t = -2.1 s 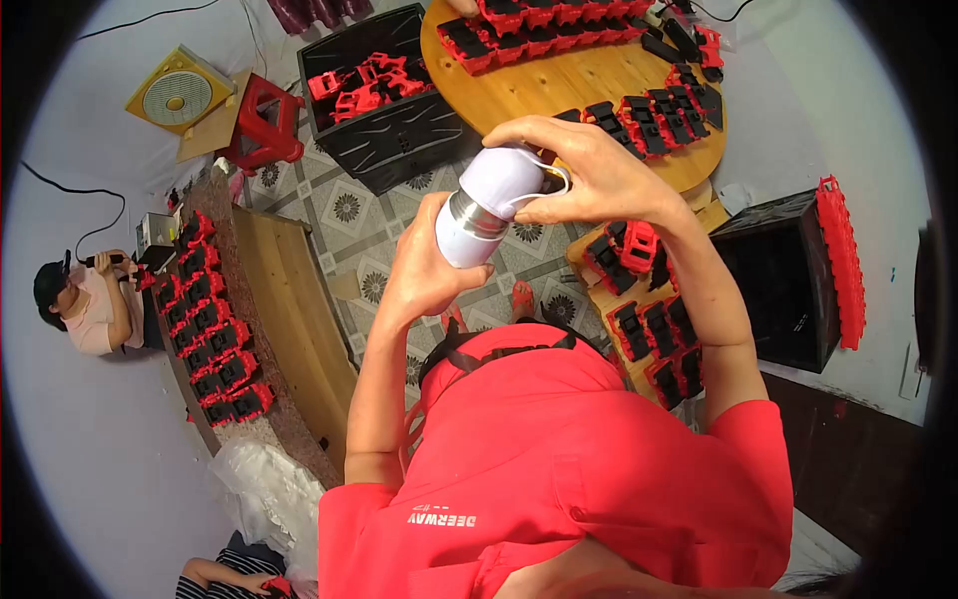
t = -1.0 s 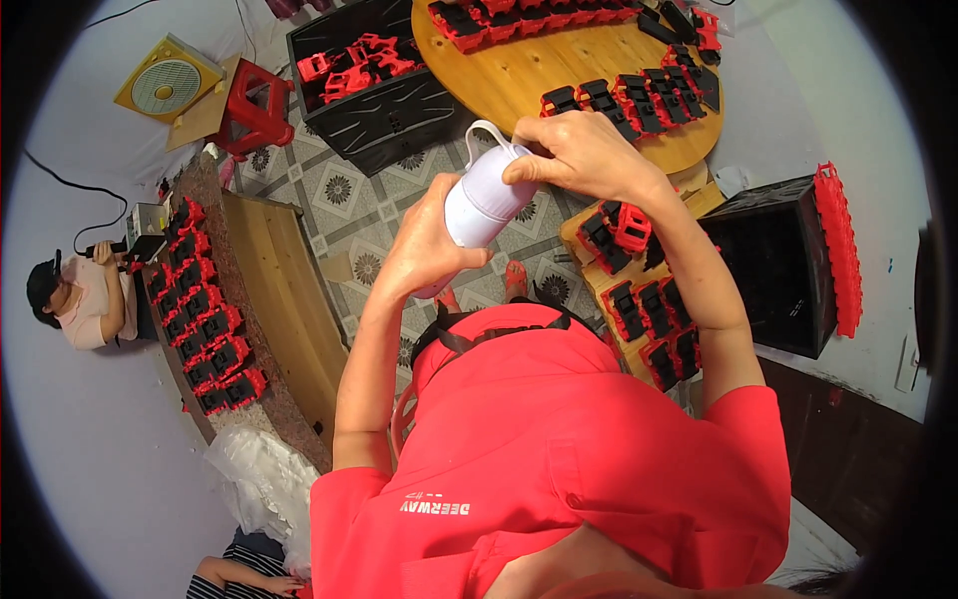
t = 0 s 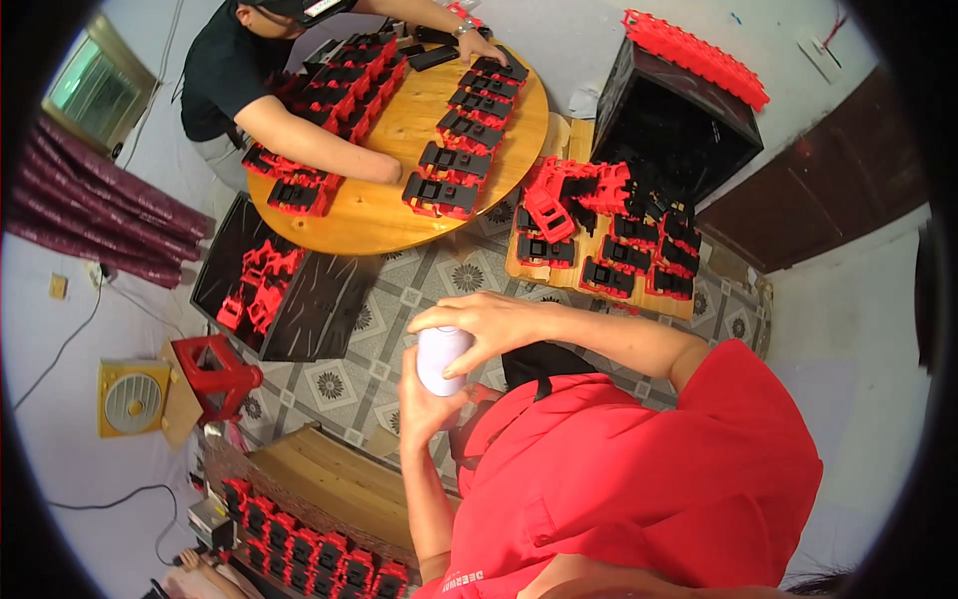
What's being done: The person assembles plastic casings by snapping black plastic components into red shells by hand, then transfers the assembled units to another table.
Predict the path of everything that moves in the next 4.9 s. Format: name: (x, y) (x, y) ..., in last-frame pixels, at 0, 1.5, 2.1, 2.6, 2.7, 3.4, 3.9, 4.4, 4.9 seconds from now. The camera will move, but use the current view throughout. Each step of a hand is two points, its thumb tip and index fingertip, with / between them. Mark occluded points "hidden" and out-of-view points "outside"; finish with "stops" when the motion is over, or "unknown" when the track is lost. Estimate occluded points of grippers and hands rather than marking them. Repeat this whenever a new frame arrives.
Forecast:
lavender thermos bottle: (443, 380) (471, 38) hidden hidden hidden hidden hidden hidden hidden
lavender thermos cap with loop: (442, 349) (469, 15) hidden hidden hidden hidden hidden hidden hidden
assembled red and black casing: hidden hidden hidden hidden hidden hidden (582, 151) (554, 188) (516, 146)
left hand: (472, 385)/(434, 351) (486, 263)/(463, 248) (473, 271)/(454, 257) (493, 268)/(491, 243) (515, 262)/(508, 235) (567, 225)/(520, 213) (564, 213)/(518, 205) (555, 200)/(535, 208) (504, 145)/(507, 160)
right hand: (456, 378)/(412, 330) (461, 21)/(472, 3) (491, 21)/(502, 7) (613, 193)/(621, 183) (604, 206)/(612, 181) (589, 200)/(566, 174) (599, 183)/(592, 160) (577, 231)/(563, 216) (599, 232)/(599, 226)

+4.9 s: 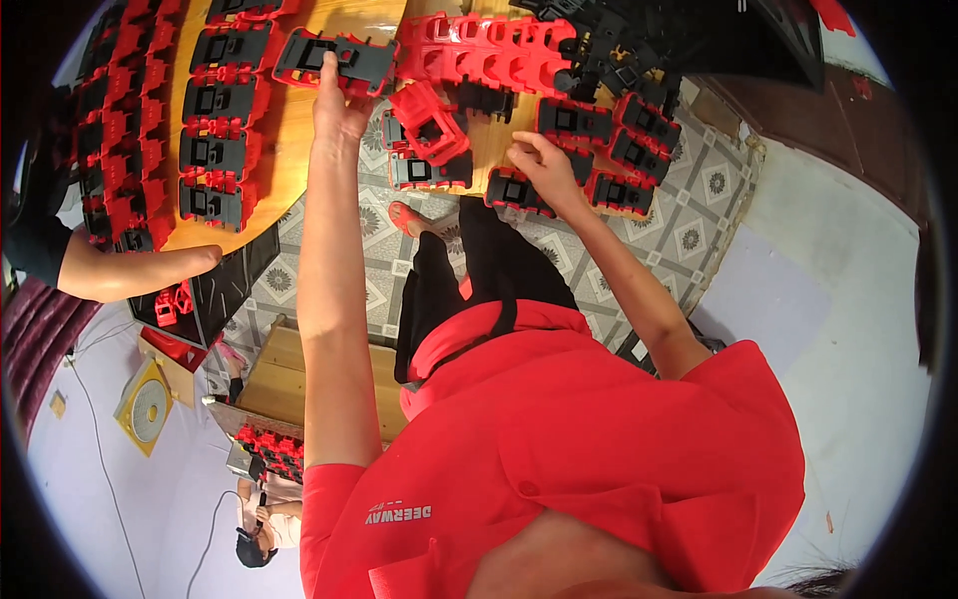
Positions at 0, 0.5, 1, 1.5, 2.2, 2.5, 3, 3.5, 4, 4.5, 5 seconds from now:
assembled red and black casing: (337, 63) (334, 44) (322, 45) (322, 45) (322, 45) (322, 45) (322, 45) (322, 45) (322, 45) (322, 45) (282, 31)
red plastic shell: (428, 123) (428, 123) (427, 109) (411, 158) (286, 289) (262, 321) (276, 338) (280, 320) (286, 306) (285, 226) (227, 140)
black plastic base plate: (482, 100) (482, 100) (484, 99) (486, 142) (302, 402) (278, 447) (261, 472) (275, 397) (266, 330) (271, 232) (214, 136)
left hand: (327, 52)/(348, 57) (312, 52)/(325, 60) (449, 118)/(370, 99) (373, 179)/(396, 147) (268, 304)/(299, 232) (231, 343)/(254, 256) (250, 343)/(284, 265) (239, 318)/(290, 245) (232, 336)/(237, 269) (283, 221)/(247, 218) (228, 122)/(210, 139)
right hand: (503, 153)/(508, 133) (500, 127)/(506, 98) (487, 122)/(501, 98) (511, 136)/(486, 140) (334, 290)/(293, 295) (318, 327)/(278, 342) (288, 358)/(248, 383) (272, 347)/(197, 347) (300, 276)/(304, 201) (344, 166)/(359, 142) (323, 32)/(348, 14)

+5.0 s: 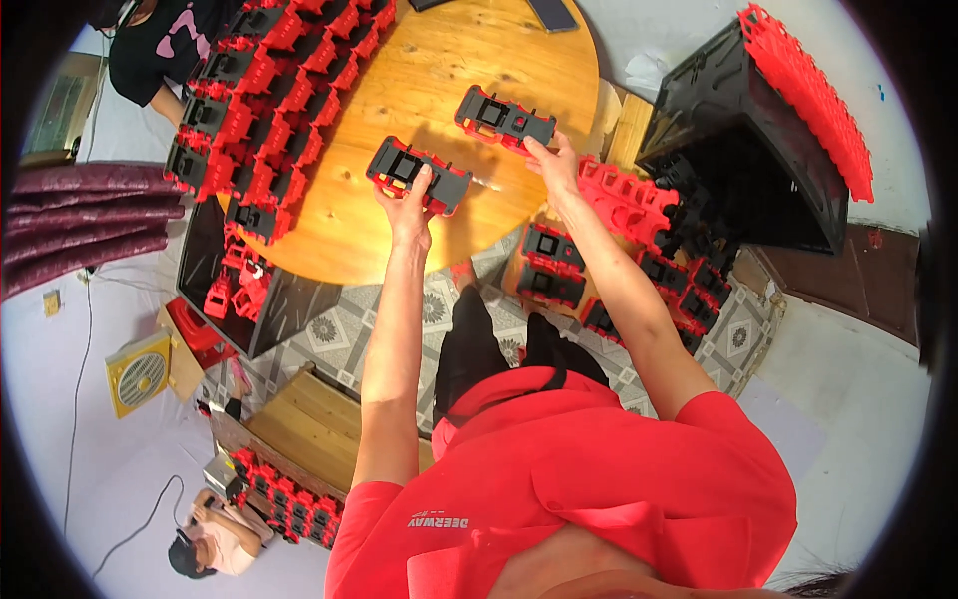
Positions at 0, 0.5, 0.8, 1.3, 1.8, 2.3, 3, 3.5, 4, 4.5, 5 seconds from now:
assembled red and black casing: (506, 120) (440, 35) hidden hidden hidden (429, 26) stops
red plastic shell: (418, 183) (413, 90) (401, 81) (409, 68) stops
black plastic base plate: (419, 172) (412, 78) (403, 69) (408, 59) stops
pair of red and black casings: (552, 267) (552, 267) (552, 267) (552, 267) (550, 268) (376, 135) (368, 123) stops
three red and black casings: (629, 299) (629, 299) (629, 299) (629, 299) (629, 299) (629, 299) (629, 299) (624, 306) (615, 314) (363, 250) (338, 234)
left hand: (430, 169)/(387, 170) (420, 72)/(380, 88) (401, 67)/(379, 81) (547, 302)/(532, 313) (538, 299)/(513, 280) (359, 153)/(350, 171) (543, 313)/(542, 320) (606, 325)/(582, 326) (589, 337)/(557, 326) (339, 283)/(333, 280) (319, 273)/(314, 275)
right hand: (527, 138)/(542, 131) (456, 47)/(476, 45) (513, 58)/(519, 63) (585, 265)/(579, 236) (592, 281)/(588, 234) (408, 133)/(427, 117) (632, 286)/(640, 272) (656, 300)/(656, 266) (651, 316)/(658, 276) (417, 235)/(412, 183) (382, 157)/(430, 129)

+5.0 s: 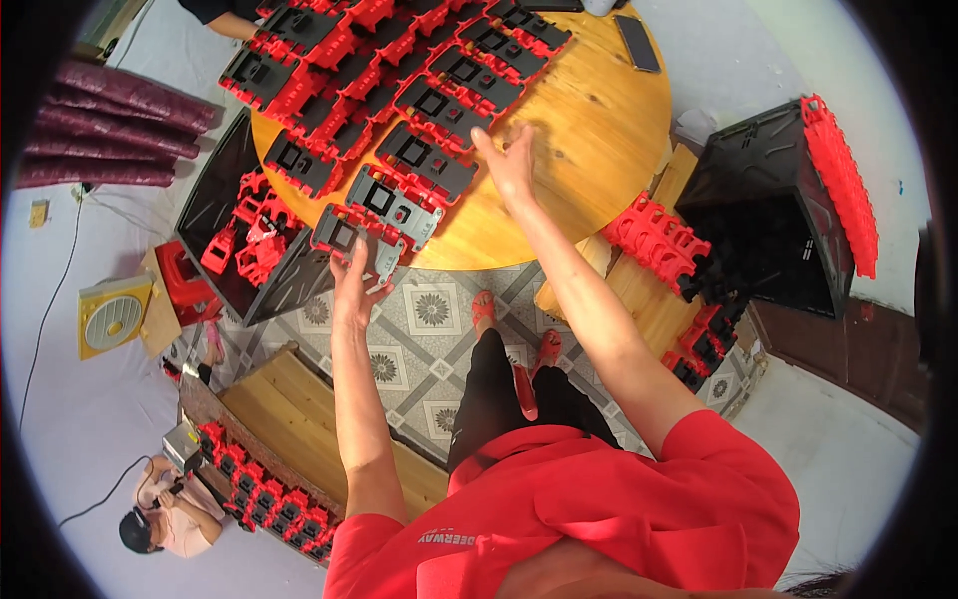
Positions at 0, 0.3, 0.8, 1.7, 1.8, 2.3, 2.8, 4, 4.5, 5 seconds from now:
pair of red and black casings: (458, 94) (460, 95) (487, 96) (496, 80) (496, 80) (496, 80) (496, 80) hidden hidden hidden
three red and black casings: (394, 205) (393, 204) (410, 195) (401, 180) (400, 182) (401, 182) (418, 173) hidden hidden hidden
three red and black casings: (698, 347) (698, 347) (698, 347) (698, 347) (698, 347) (698, 347) (698, 347) (674, 360) (370, 459) (293, 569)
left hand: (363, 243)/(346, 246) (377, 248)/(343, 243) (390, 242)/(351, 233) (386, 229)/(347, 216) (383, 230)/(346, 218) (384, 226)/(344, 214) (470, 282)/(449, 275) (654, 382)/(621, 350) (397, 482)/(365, 480) (316, 576)/(323, 577)
right hand: (466, 136)/(513, 123) (473, 109)/(514, 103) (508, 116)/(544, 105) (441, 201)/(484, 157) (439, 201)/(478, 159) (491, 124)/(522, 115) (637, 335)/(644, 321) (699, 360)/(707, 340) (373, 430)/(349, 397) (274, 551)/(257, 537)

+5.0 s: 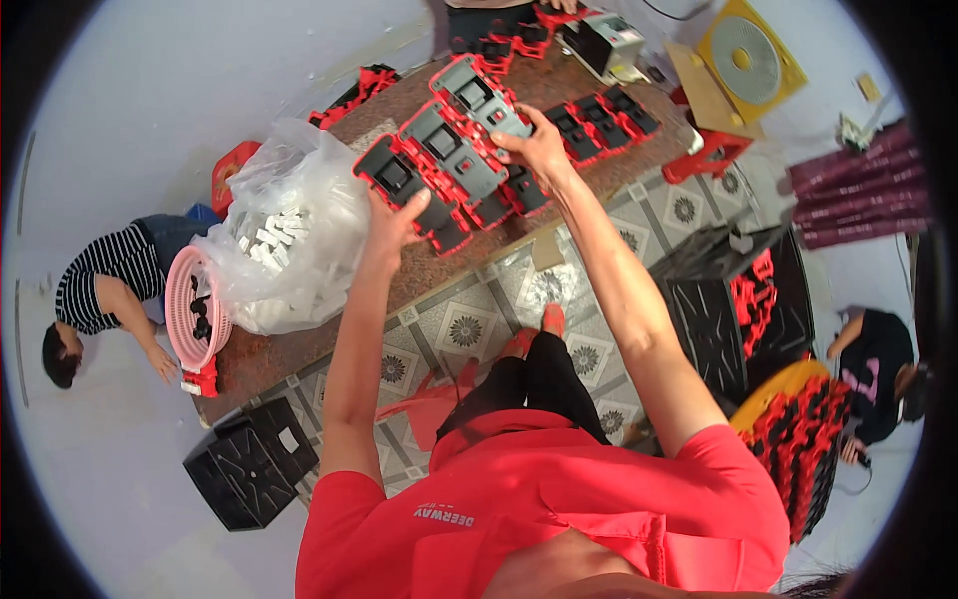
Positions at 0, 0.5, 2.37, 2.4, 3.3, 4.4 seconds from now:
three red and black casings: (449, 150) (389, 79) hidden hidden hidden hidden
red plastic stool: (431, 407) (431, 407) (431, 407) (431, 407) (424, 369) hidden
left hand: (427, 191)/(391, 176) (375, 100)/(352, 108) (564, 348)/(589, 327) (565, 358)/(589, 337) (460, 427)/(467, 433) (519, 441)/(526, 446)
right hand: (493, 134)/(511, 107) (416, 67)/(434, 55) (534, 494)/(536, 493) (527, 500)/(528, 499) (505, 536)/(515, 544) (533, 563)/(535, 565)

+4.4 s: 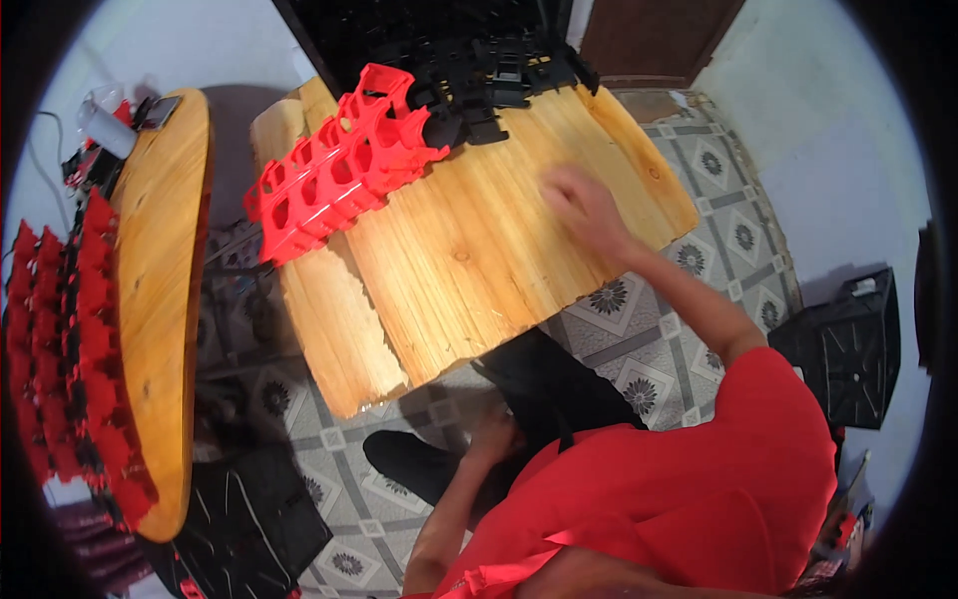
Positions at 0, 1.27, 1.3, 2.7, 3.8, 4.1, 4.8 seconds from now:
red plastic shell: (401, 127) (444, 244) (441, 246) (322, 364) (150, 205) (156, 165) (131, 194)
black plastic base plate: hidden (477, 113) (477, 113) (333, 316) (125, 197) (122, 157) (100, 177)
red plastic shell: (374, 112) (374, 112) (374, 112) (374, 112) (374, 112) (374, 112) (418, 204)
left hand: (522, 443)/(511, 419) (416, 266)/(419, 240) (414, 270)/(413, 239) (352, 351)/(313, 319) (129, 187)/(131, 227) (132, 160)/(140, 203) (439, 214)/(349, 198)
right hand: (549, 198)/(543, 182) (483, 95)/(458, 79) (482, 96)/(458, 81) (361, 345)/(370, 322) (482, 275)/(462, 236) (474, 237)/(467, 206) (495, 240)/(481, 226)

